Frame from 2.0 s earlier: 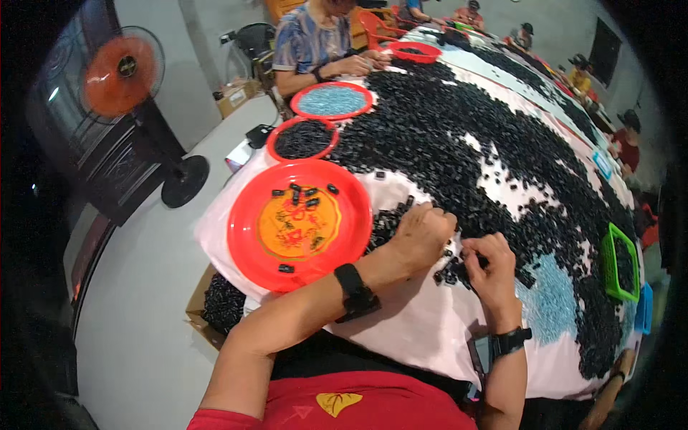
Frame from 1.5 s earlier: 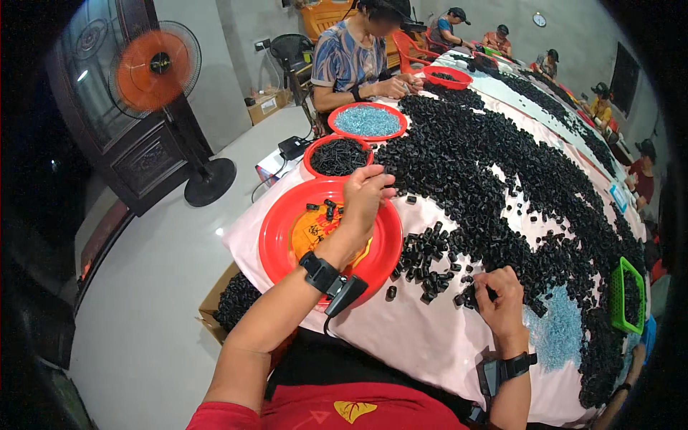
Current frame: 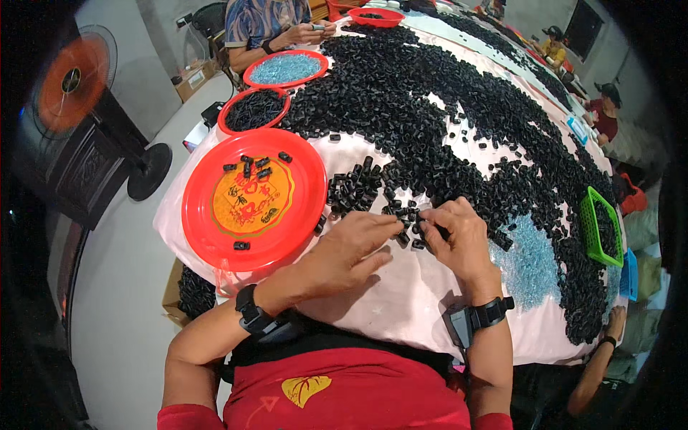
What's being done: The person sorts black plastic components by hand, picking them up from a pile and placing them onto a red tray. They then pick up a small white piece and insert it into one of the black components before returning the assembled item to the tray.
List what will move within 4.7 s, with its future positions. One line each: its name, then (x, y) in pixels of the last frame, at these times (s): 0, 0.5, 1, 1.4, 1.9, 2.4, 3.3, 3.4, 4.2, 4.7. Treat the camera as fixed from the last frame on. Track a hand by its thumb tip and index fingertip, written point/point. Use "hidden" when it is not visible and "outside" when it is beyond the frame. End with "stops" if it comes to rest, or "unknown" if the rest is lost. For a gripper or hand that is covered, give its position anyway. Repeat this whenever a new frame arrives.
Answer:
small black plastic component: (442, 231) (444, 227) (459, 235) (452, 232) (437, 214) (458, 217) hidden hidden hidden hidden
left hand: (387, 256)/(401, 223) (375, 239)/(383, 220) (369, 240)/(378, 221) (374, 243)/(383, 224) (353, 247)/(356, 229) (357, 283)/(347, 267) (358, 282)/(345, 270) (357, 282)/(344, 270) (357, 280)/(344, 269) (367, 277)/(360, 261)
right hand: (428, 225)/(427, 217) (430, 221)/(427, 210) (442, 232)/(442, 226) (438, 230)/(434, 219) (426, 208)/(419, 199) (442, 212)/(439, 202) (469, 223)/(466, 217) (475, 224)/(474, 219) (481, 253)/(484, 243) (470, 241)/(467, 235)

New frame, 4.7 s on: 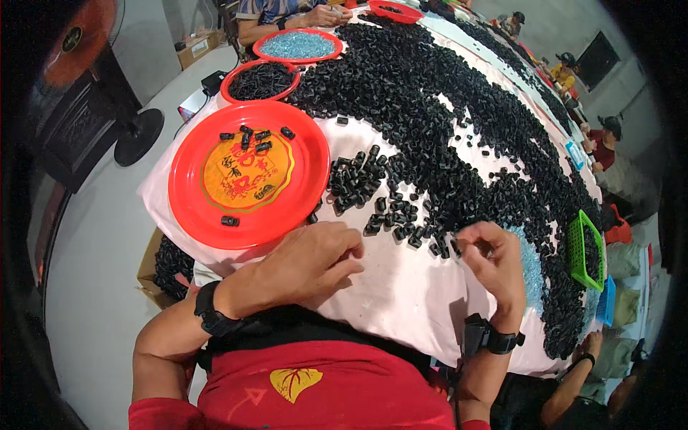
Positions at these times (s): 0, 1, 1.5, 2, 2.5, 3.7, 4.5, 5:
small black plastic component: hidden hidden hidden hidden (377, 202) (376, 223) (369, 215) (371, 215)
small black plastic component: hidden (436, 226) (436, 227) (435, 229) (432, 232) (431, 249) (432, 225) (444, 215)
left hand: (361, 269)/(355, 252) (369, 223)/(369, 209) (378, 227)/(376, 210) (375, 213)/(379, 198) (371, 205)/(378, 189) (367, 224)/(378, 219) (366, 217)/(369, 211) (369, 221)/(371, 212)
right hand: (466, 245)/(462, 238) (416, 220)/(416, 217) (417, 220)/(418, 215) (415, 222)/(415, 217) (411, 225)/(410, 217) (402, 235)/(396, 220) (416, 217)/(408, 205) (428, 210)/(424, 199)

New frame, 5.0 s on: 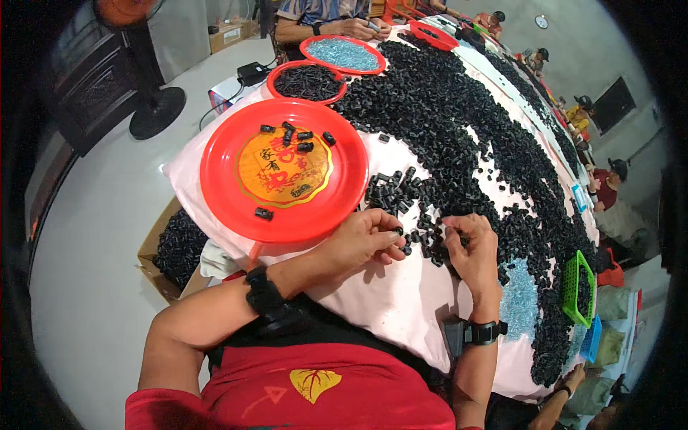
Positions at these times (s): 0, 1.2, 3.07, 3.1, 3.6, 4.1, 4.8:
small black plastic component: (463, 240) (443, 254) (441, 258) stops
left hand: (397, 236)/(398, 228) (405, 248)/(412, 241) (397, 240)/(406, 236) (397, 240)/(406, 236) (399, 242)/(405, 236) (399, 239)/(405, 235) (400, 246)/(403, 242)
right hand: (449, 233)/(447, 223) (418, 247)/(418, 241) (420, 240)/(413, 229) (420, 240)/(413, 229) (417, 243)/(414, 231) (416, 242)/(413, 232) (415, 248)/(414, 239)

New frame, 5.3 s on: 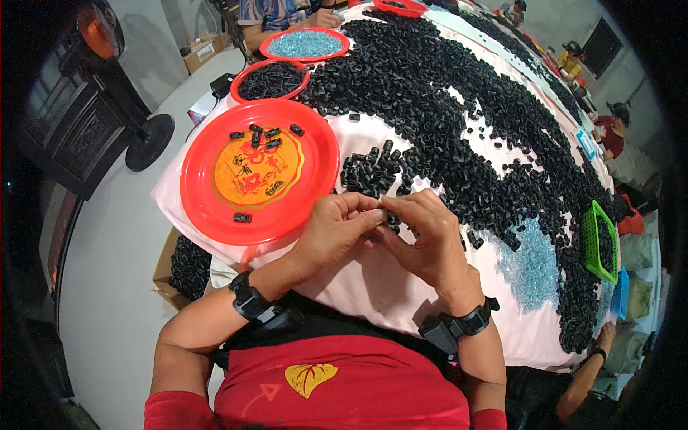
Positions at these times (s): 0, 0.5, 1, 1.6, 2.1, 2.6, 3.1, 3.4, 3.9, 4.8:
small black plastic component: (385, 214) (389, 213) (393, 219) (393, 216) (396, 213) (316, 178) (246, 149) stops
left hand: (380, 210)/(384, 209) (381, 209)/(391, 213) (382, 213)/(397, 228) (379, 208)/(398, 223) (386, 211)/(404, 224) (264, 135)/(290, 137) (385, 193)/(384, 186) (415, 247)/(432, 217) (430, 266)/(453, 234) (415, 242)/(425, 205)
right hand: (387, 226)/(386, 206) (381, 230)/(384, 197) (389, 231)/(388, 207) (391, 226)/(389, 194) (391, 228)/(392, 198) (432, 204)/(437, 210) (447, 199)/(445, 201) (453, 198)/(450, 200) (470, 207)/(469, 211) (476, 208)/(475, 210)

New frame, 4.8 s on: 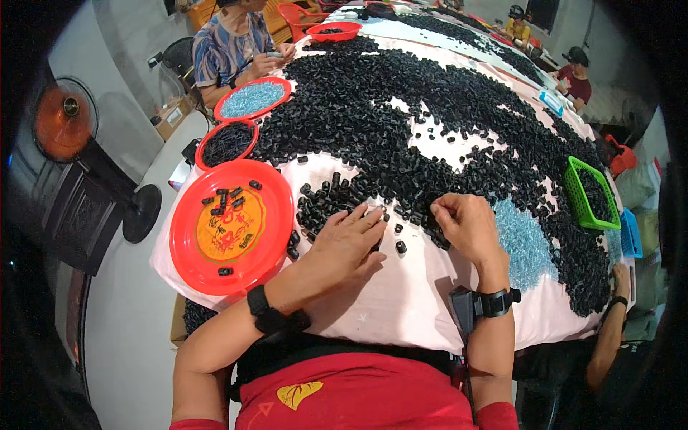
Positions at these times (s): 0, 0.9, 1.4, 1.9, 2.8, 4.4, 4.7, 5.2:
left hand: (383, 258)/(386, 222) (370, 282)/(376, 239) (397, 270)/(406, 251) unknown
right hand: (436, 209)/(437, 211) (458, 218)/(459, 218) (438, 213)/(449, 218) (468, 207)/(474, 207) (474, 278)/(476, 275) (438, 283)/(436, 276) (449, 264)/(446, 257) (418, 228)/(412, 220)

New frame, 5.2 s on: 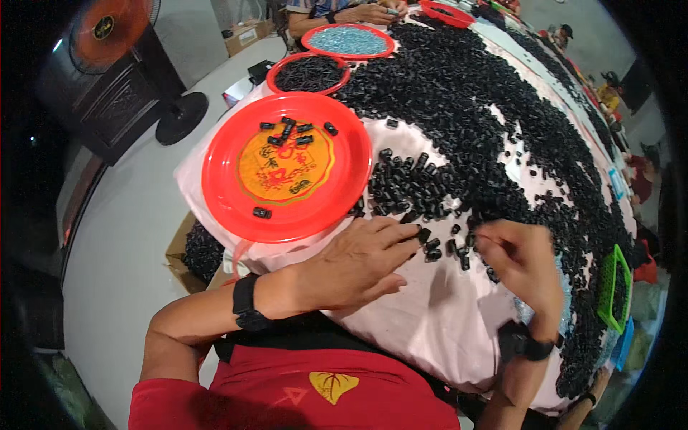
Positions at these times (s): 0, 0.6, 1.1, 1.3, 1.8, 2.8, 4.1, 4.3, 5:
small black plastic component: hidden (479, 239) (491, 233) (473, 227) (479, 234) (474, 259) (463, 248) (464, 249) (481, 233)
small black plastic component: hidden hidden hidden hidden hidden (430, 254) (406, 245) (405, 246) (397, 255)
left hand: (399, 283)/(419, 243) (401, 268)/(417, 243) outside unknown
right hand: (489, 251)/(486, 240) (460, 245)/(463, 237) (478, 227)/(478, 212) (464, 222)/(464, 207) (468, 231)/(466, 216) (454, 261)/(460, 244) (448, 243)/(447, 228) (452, 247)/(450, 232) (471, 225)/(468, 214)

